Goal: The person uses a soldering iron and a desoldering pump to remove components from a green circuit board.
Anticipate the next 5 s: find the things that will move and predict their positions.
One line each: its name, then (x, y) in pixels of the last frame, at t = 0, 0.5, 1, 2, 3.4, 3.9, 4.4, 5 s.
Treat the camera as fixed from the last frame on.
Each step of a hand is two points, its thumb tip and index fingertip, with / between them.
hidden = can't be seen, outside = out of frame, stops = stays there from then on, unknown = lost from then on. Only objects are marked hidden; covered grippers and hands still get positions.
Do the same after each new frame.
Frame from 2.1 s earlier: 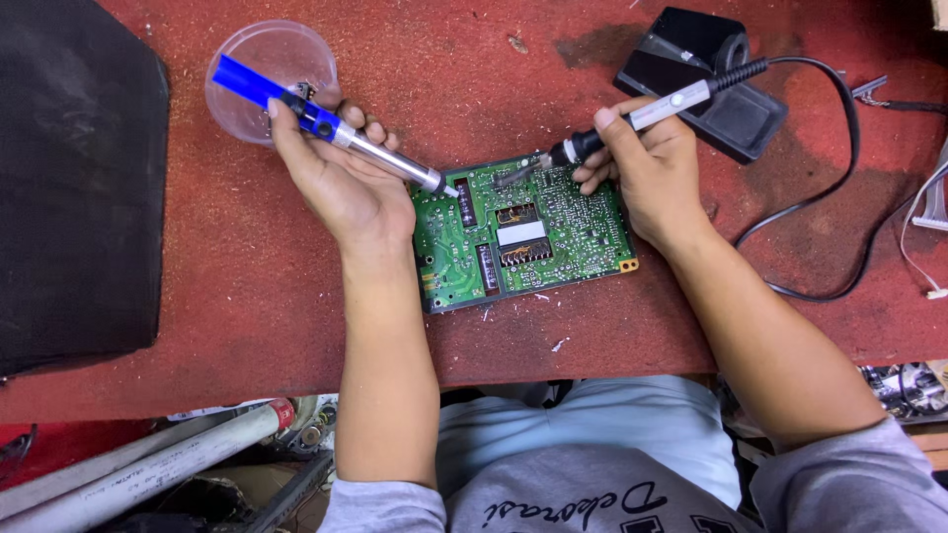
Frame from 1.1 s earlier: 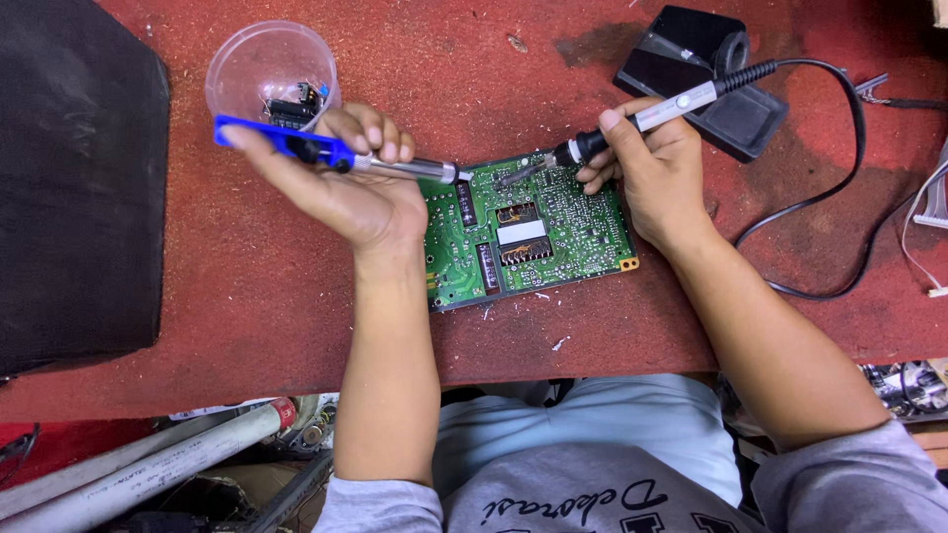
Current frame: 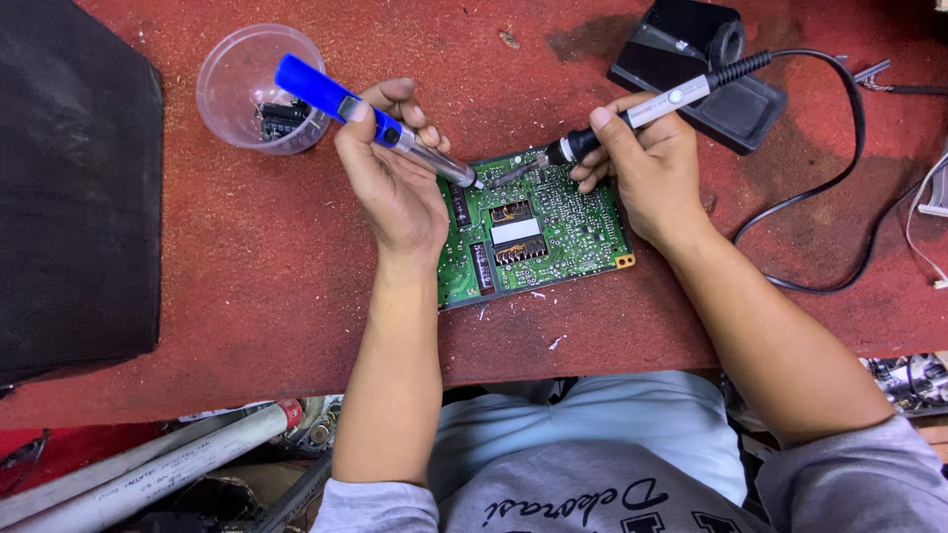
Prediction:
blue and silver desoldering pump: (387, 132) (390, 130) (432, 117) (356, 117) (340, 155) (354, 132) (399, 117) (414, 122)
silver and black soldering iron: (631, 118) (631, 117) (669, 104) (632, 120) (639, 118) (632, 120) (635, 118) (674, 103)
left hand: (356, 114)/(406, 92) (360, 113)/(409, 91) (455, 107)/(456, 81) (335, 95)/(361, 69) (258, 128)/(314, 66) (288, 119)/(329, 65) (395, 111)/(392, 63) (423, 120)/(415, 69)
right hand: (596, 114)/(603, 117) (594, 114)/(601, 117) (634, 97)/(637, 99) (594, 117)/(602, 117) (602, 114)/(606, 115) (596, 117)/(602, 119) (599, 116)/(604, 117) (637, 97)/(637, 99)

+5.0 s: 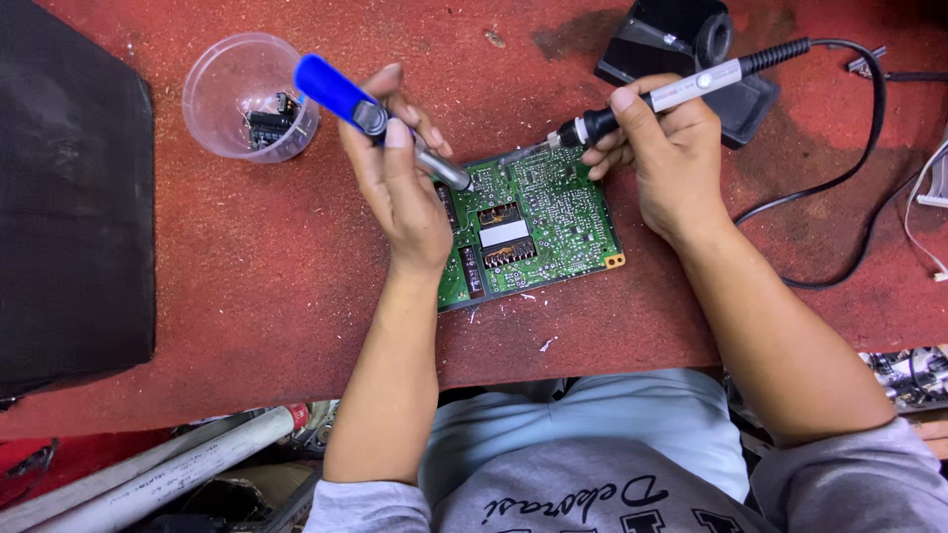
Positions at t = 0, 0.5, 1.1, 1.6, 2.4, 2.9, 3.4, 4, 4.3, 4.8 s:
blue and silver desoldering pump: (390, 130) (390, 128) (384, 128) (396, 127) (327, 133) (326, 136) (326, 135) (330, 161) (326, 172) (348, 163)
silver and black soldering iron: (658, 101) (632, 114) (618, 122) (641, 110) (615, 121) (614, 124) (614, 121) (616, 119) (626, 117) (610, 122)
left hand: (398, 129)/(389, 78) (388, 125)/(392, 77) (369, 128)/(379, 76) (386, 124)/(396, 75) (326, 109)/(287, 70) (325, 109)/(309, 78) (322, 112)/(308, 74) (218, 195)/(341, 158) (230, 155)/(334, 176) (293, 110)/(324, 50)
right hand: (620, 95)/(621, 98) (592, 116)/(599, 116) (577, 122)/(584, 123) (601, 108)/(606, 107) (576, 122)/(579, 126) (577, 124)/(580, 125) (579, 120)/(583, 124) (583, 121)/(586, 122) (594, 116)/(596, 118) (572, 125)/(577, 123)

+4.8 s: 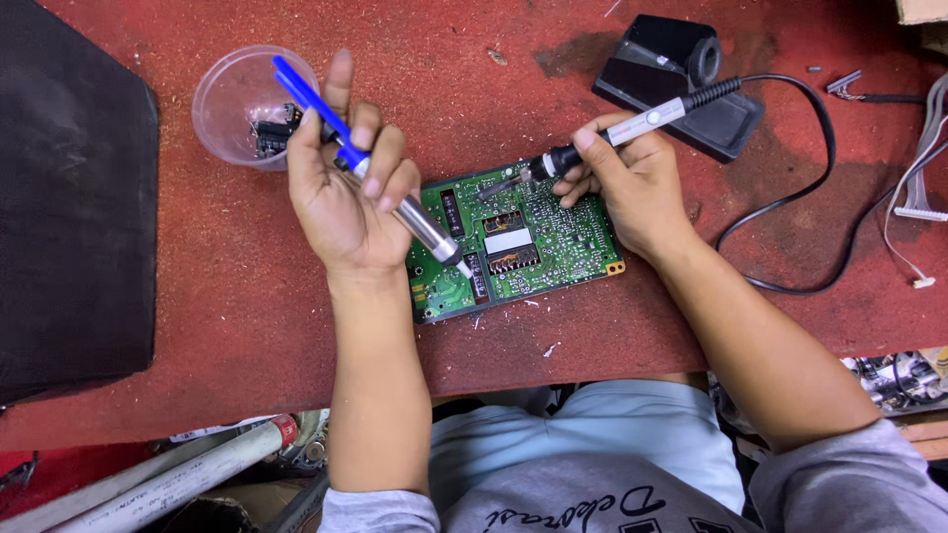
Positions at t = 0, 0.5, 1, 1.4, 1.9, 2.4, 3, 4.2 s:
blue and silver desoldering pump: (364, 167) (328, 146) (327, 146) (327, 143) (357, 132) (382, 124) (443, 127) (342, 123)
silver and black soldering iron: (613, 133) (603, 140) (604, 139) (605, 139) (604, 139) (624, 131) (633, 126) (602, 140)
left hand: (313, 115)/(346, 59) (276, 130)/(290, 90) (273, 129)/(285, 90) (274, 124)/(281, 85) (314, 113)/(305, 69) (352, 109)/(340, 58) (464, 123)/(446, 71) (341, 112)/(314, 68)
right hand: (578, 136)/(581, 134) (568, 143)/(574, 139) (570, 141)/(576, 138) (570, 142)/(574, 139) (569, 144)/(573, 142) (589, 132)/(592, 129) (599, 125)/(602, 123) (567, 144)/(571, 142)

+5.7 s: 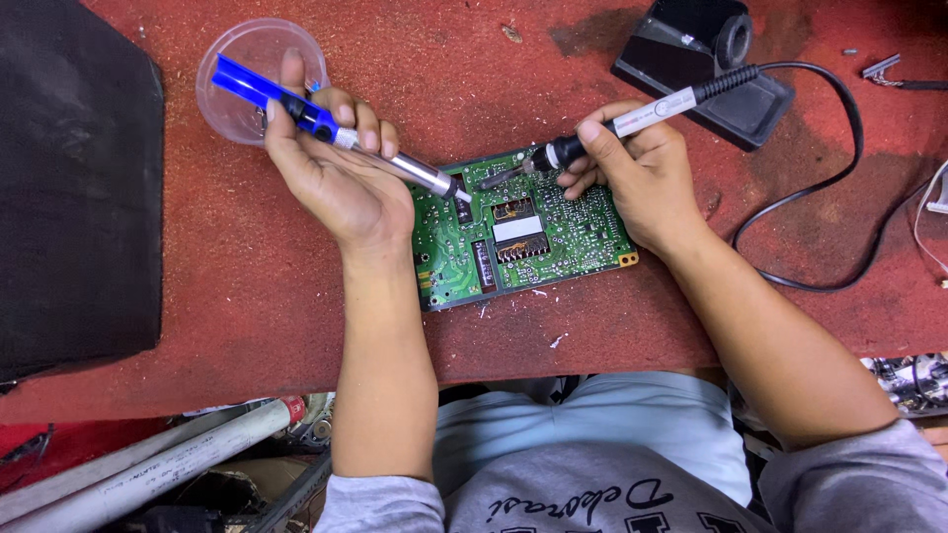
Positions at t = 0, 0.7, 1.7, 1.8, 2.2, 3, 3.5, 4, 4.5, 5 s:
blue and silver desoldering pump: (339, 133) (348, 127) (440, 113) (445, 119) (346, 123) (288, 144) (284, 144) (301, 137) stops
silver and black soldering iron: (619, 126) (622, 126) (668, 107) (663, 108) (660, 112) (494, 201) (494, 194) (616, 77) (510, 185) (492, 192)
left hand: (274, 111)/(295, 60) (306, 104)/(301, 57) (461, 112)/(445, 68) (464, 111)/(439, 57) (303, 102)/(297, 49) (222, 132)/(217, 79) (223, 133)/(217, 78) (238, 121)/(243, 65) stops
right hand: (584, 128)/(588, 126) (587, 129)/(591, 127) (629, 103)/(629, 103) (627, 105)/(627, 105) (624, 109)/(623, 107) (477, 201)/(461, 184) (488, 205)/(459, 171) (565, 88)/(573, 52) (485, 189)/(466, 172) (485, 201)/(456, 174)

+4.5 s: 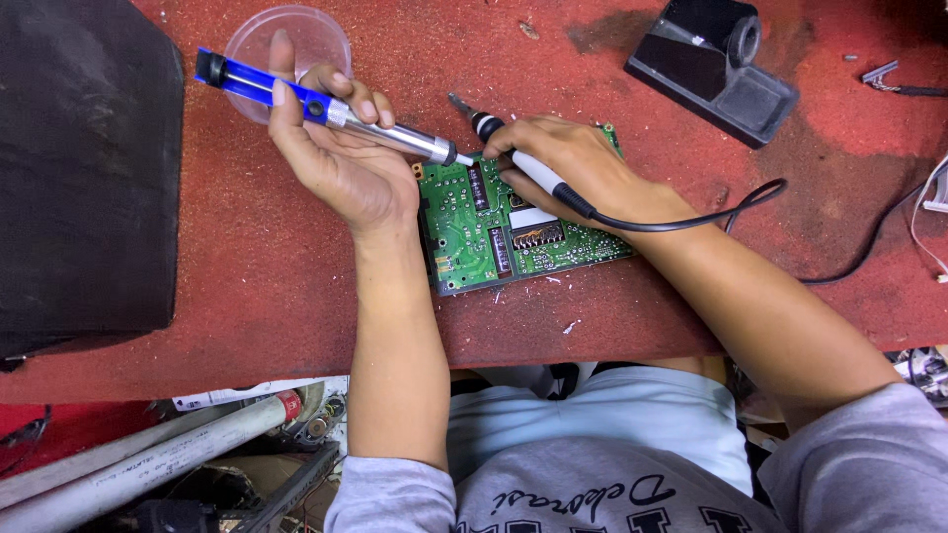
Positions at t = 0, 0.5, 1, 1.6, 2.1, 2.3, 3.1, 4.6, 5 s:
blue and silver desoldering pump: (333, 113) (331, 111) (330, 112) (354, 142) (444, 139) (514, 168) (365, 104) (396, 105) (402, 106)
silver and black soldering iron: (533, 169) (513, 178) (572, 112) (657, 84) (699, 69) (720, 65) (637, 102) stops
left hand: (280, 94)/(284, 41) (276, 97)/(283, 43) (272, 98)/(279, 44) (216, 149)/(349, 148) (424, 92)/(418, 35) (495, 129)/(538, 75) (326, 69)/(324, 38) (338, 79)/(383, 46) (346, 82)/(391, 46)
right hand: (508, 173)/(491, 154) (505, 186)/(479, 159) (539, 104)/(533, 83) (640, 69)/(620, 93) (694, 51)/(663, 72) (718, 44)/(680, 64) (599, 102)/(604, 107) stops

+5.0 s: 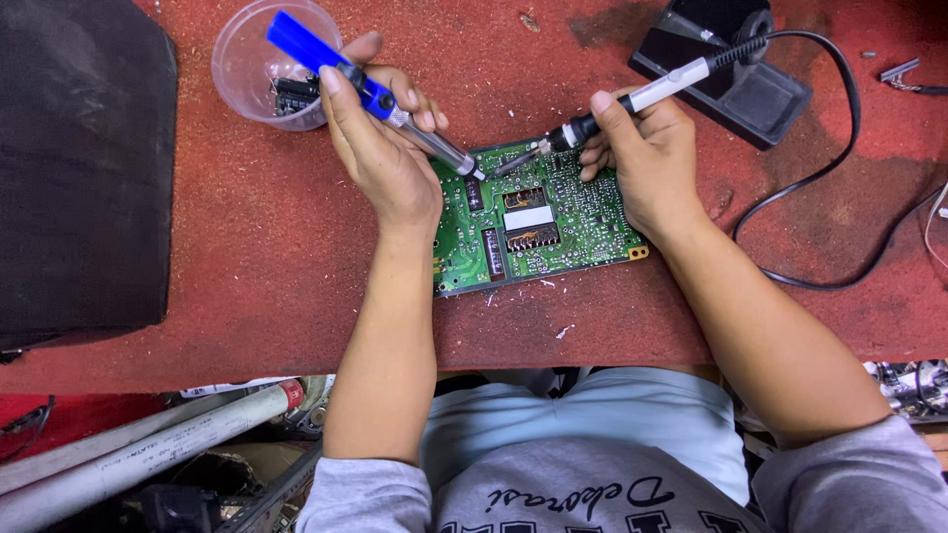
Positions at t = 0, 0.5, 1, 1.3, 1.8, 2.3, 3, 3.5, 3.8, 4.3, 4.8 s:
blue and silver desoldering pump: (385, 107) (387, 105) (424, 93) (423, 93) (331, 95) (334, 96) (332, 135) (344, 128) (346, 128) (349, 128) (342, 127)
silver and black soldering iron: (634, 101) (636, 99) (671, 82) (661, 89) (633, 100) (635, 100) (636, 98) (635, 101) (680, 119) (585, 182) (571, 178)
left hand: (325, 82)/(373, 44) (332, 81)/(376, 44) (441, 80)/(428, 33) (438, 82)/(413, 26) (296, 62)/(276, 27) (301, 65)/(278, 26) (269, 90)/(279, 46) (270, 88)/(288, 47) (262, 94)/(284, 41) (271, 99)/(291, 42) (258, 101)/(283, 46)
right hand: (597, 98)/(603, 106) (599, 97)/(606, 103) (636, 74)/(641, 79) (624, 84)/(626, 89) (597, 98)/(600, 103) (598, 99)/(603, 105) (599, 98)/(604, 104) (599, 101)/(602, 105) (627, 109)/(640, 81) (522, 170)/(537, 157) (513, 166)/(523, 155)

